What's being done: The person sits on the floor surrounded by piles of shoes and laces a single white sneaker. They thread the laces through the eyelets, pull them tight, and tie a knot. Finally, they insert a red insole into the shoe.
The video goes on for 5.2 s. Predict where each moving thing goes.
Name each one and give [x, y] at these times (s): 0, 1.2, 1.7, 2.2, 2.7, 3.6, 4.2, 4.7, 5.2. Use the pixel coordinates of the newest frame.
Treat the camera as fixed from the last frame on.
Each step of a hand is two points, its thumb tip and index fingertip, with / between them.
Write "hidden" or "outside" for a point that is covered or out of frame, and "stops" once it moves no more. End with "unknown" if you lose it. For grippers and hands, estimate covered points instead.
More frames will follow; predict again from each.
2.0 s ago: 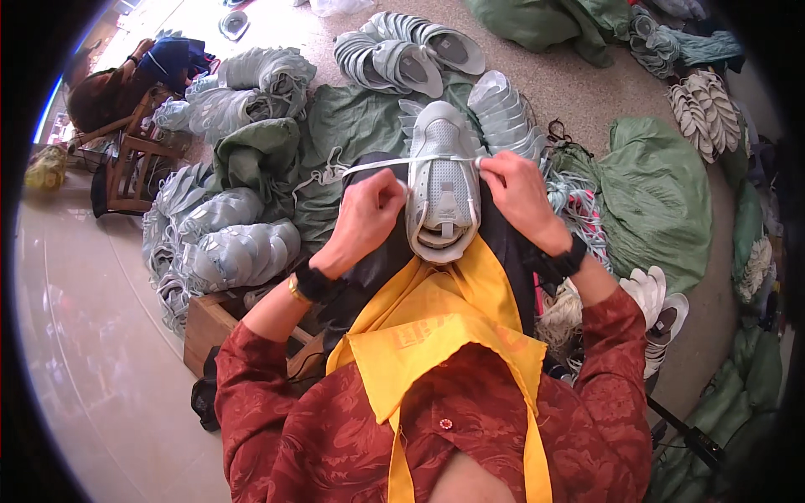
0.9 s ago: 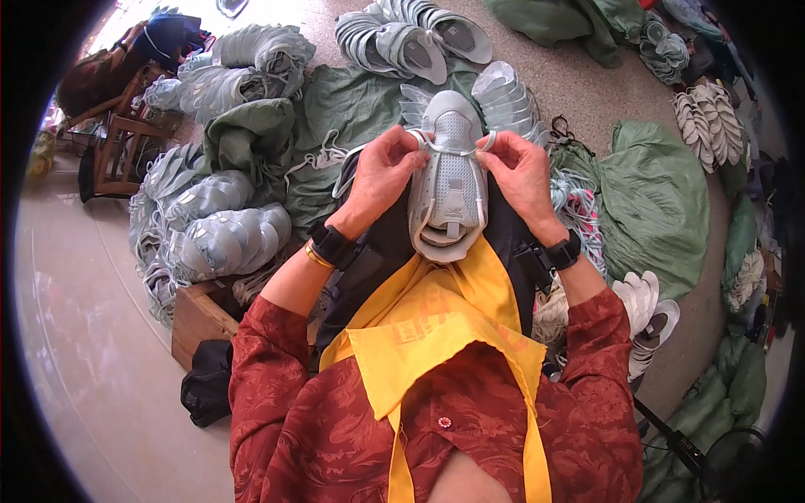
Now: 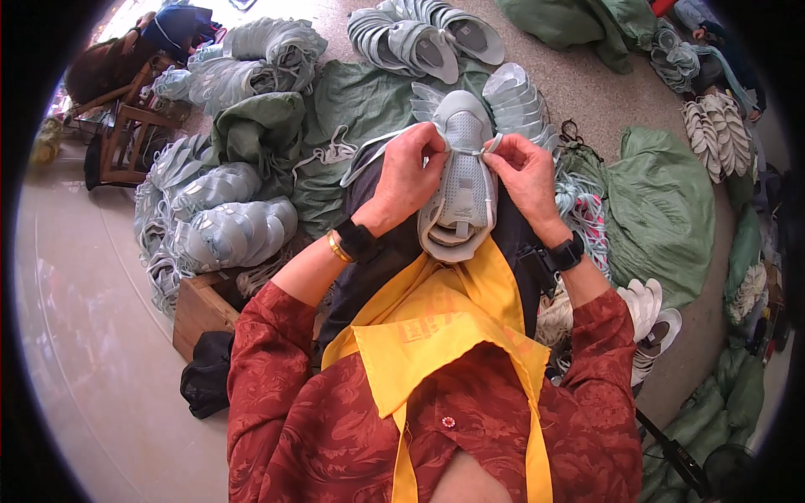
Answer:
pale flat shoelace: [463, 151] [467, 154] [470, 155] [466, 154] [450, 155] [476, 168] [520, 129] [519, 106] [509, 105]
left hand: [444, 152]/[437, 150] [466, 161]/[443, 149] [469, 163]/[447, 150] [450, 171]/[448, 148] [439, 166]/[438, 150] [438, 164]/[435, 154] [508, 138]/[498, 131] [514, 114]/[507, 120] [503, 106]/[498, 112]
right hand: [485, 155]/[487, 149] [493, 163]/[492, 151] [498, 166]/[492, 155] [491, 163]/[489, 158] [454, 164]/[454, 156] [518, 187]/[526, 191] [549, 113]/[539, 95] [544, 76]/[532, 65] [520, 98]/[510, 91]

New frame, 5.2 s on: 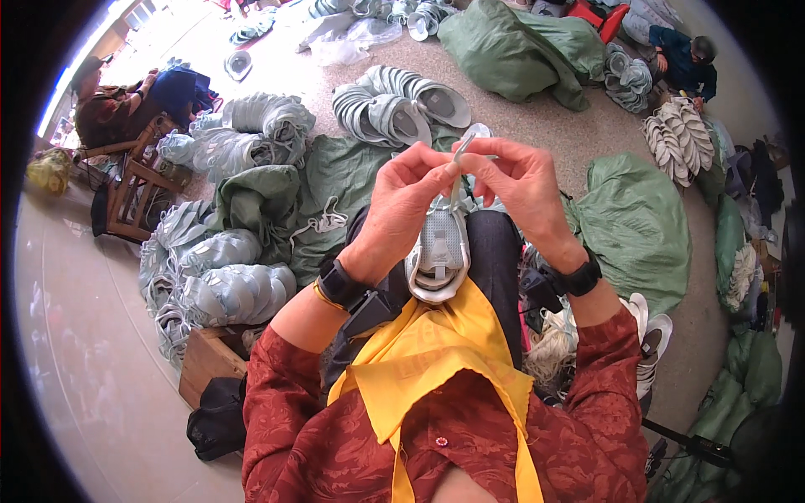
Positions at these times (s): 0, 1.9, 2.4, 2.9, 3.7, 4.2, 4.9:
pale flat shoelace: [459, 163] [488, 180] [498, 185] [468, 212] [433, 213] stops
left hand: [454, 164]/[452, 170] [421, 196]/[417, 193] [445, 192]/[439, 184] [430, 212]/[415, 206] [341, 230]/[332, 231] [419, 210]/[414, 207] [423, 209]/[414, 211]

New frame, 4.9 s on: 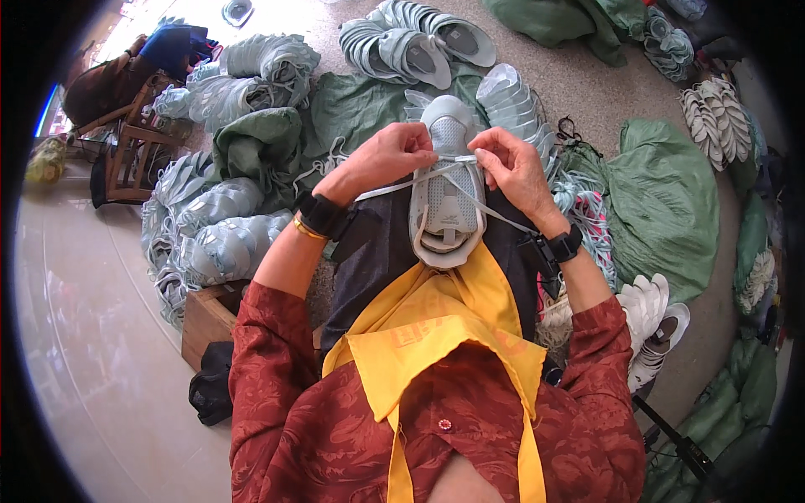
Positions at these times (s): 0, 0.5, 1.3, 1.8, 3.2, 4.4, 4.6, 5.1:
pale flat shoelace: [453, 162] [450, 163] [454, 172] [450, 169] [432, 155] [448, 164] stops
left hand: [434, 157]/[424, 159] [432, 164]/[425, 156] [430, 175]/[422, 167] [399, 182]/[391, 178] [400, 145]/[386, 140] [306, 206]/[300, 201] [259, 207]/[252, 205] [162, 220]/[160, 224]
right hand: [477, 154]/[473, 151] [484, 152]/[485, 148] [525, 235]/[531, 239] [490, 206]/[495, 203] [451, 163]/[457, 163] [605, 218]/[606, 213] [638, 236]/[639, 233] [665, 257]/[664, 252]

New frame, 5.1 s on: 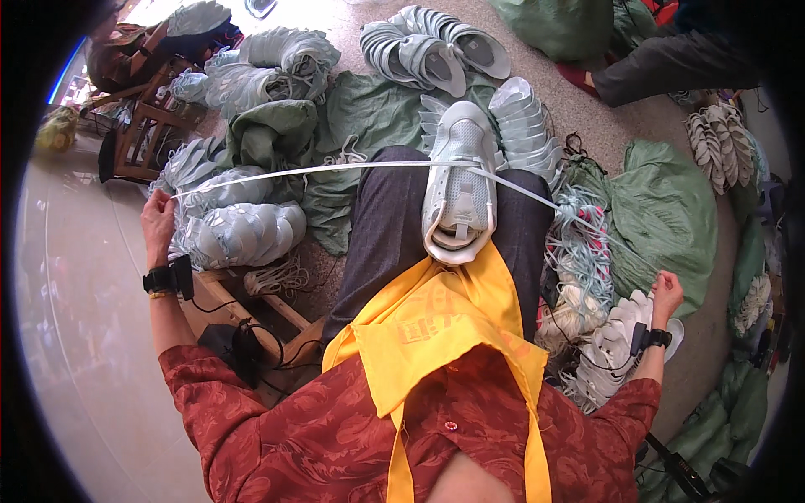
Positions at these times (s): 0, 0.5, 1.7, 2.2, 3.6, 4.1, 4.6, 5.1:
left hand: [170, 198]/[168, 202] [163, 196]/[161, 198] [417, 175]/[412, 176] [426, 162]/[421, 165] [438, 170]/[426, 169] [440, 172]/[433, 167] [449, 185]/[441, 171] [441, 182]/[436, 168]
right hand: [662, 273]/[661, 268] [649, 273]/[647, 274] [498, 167]/[494, 161] [488, 171]/[490, 168] [492, 173]/[493, 168] [496, 184]/[495, 170] [499, 186]/[494, 176] [466, 192]/[468, 183]

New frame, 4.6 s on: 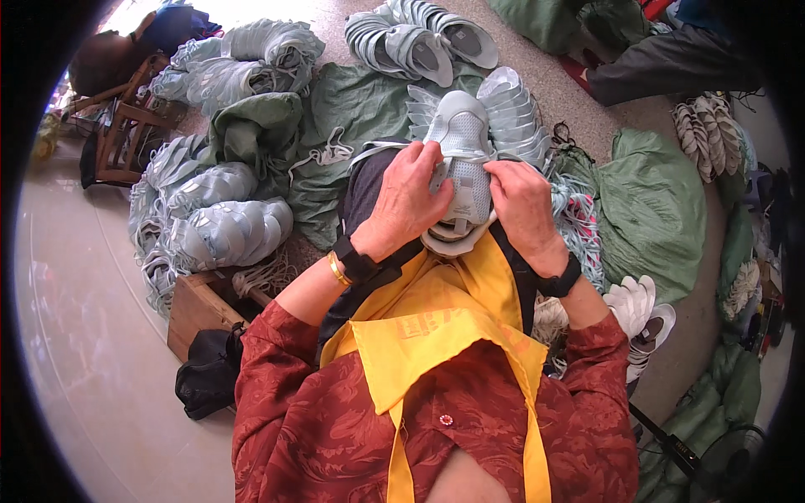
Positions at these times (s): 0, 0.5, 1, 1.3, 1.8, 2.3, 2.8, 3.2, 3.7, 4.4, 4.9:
pale flat shoelace: [463, 156] [454, 153] [442, 156] [479, 167] [488, 145] [480, 147] [499, 150] [461, 167] [461, 165] [468, 167] [469, 168]
left hand: [445, 176]/[436, 162] [436, 173]/[431, 159] [433, 171]/[432, 160] [431, 169]/[429, 159] [474, 181]/[475, 161] [446, 152]/[440, 149] [461, 152]/[453, 157] [261, 123]/[261, 138] [428, 152]/[418, 139] [450, 170]/[440, 164] [448, 170]/[441, 158]
right hand: [495, 176]/[490, 167] [463, 183]/[465, 174] [448, 165]/[450, 166] [527, 183]/[533, 185] [524, 153]/[522, 160] [529, 140]/[527, 148] [563, 133]/[553, 144] [652, 228]/[650, 227] [527, 181]/[522, 174] [539, 216]/[539, 221] [552, 217]/[552, 221]

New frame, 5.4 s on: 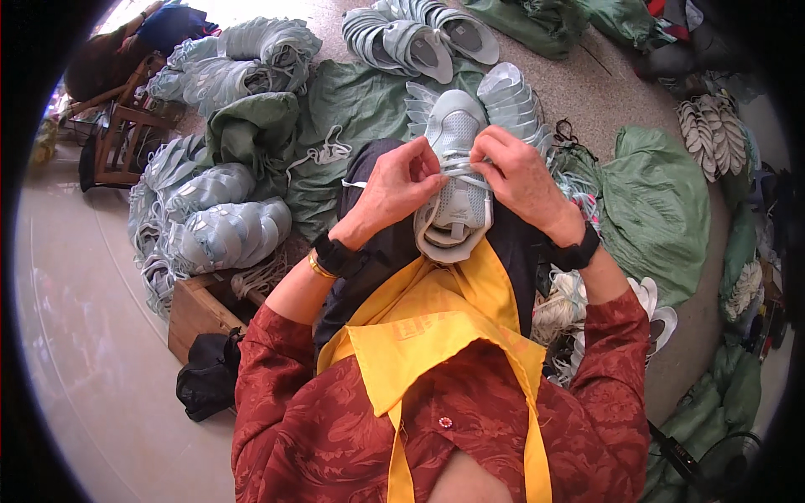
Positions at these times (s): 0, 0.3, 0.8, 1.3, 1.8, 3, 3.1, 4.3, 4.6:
left hand: [442, 180]/[432, 174] [442, 186]/[430, 185] [316, 200]/[304, 203] [341, 198]/[331, 193] [295, 201]/[286, 197] [168, 220]/[164, 223] [171, 217]/[166, 220] [415, 171]/[415, 176] [419, 168]/[418, 173]
right hand: [476, 161]/[478, 152] [491, 170]/[494, 168] [486, 185]/[488, 174] [511, 203]/[515, 190] [577, 207]/[575, 198] [634, 249]/[631, 245] [631, 249]/[629, 246] [498, 173]/[492, 163] [494, 168]/[492, 161]

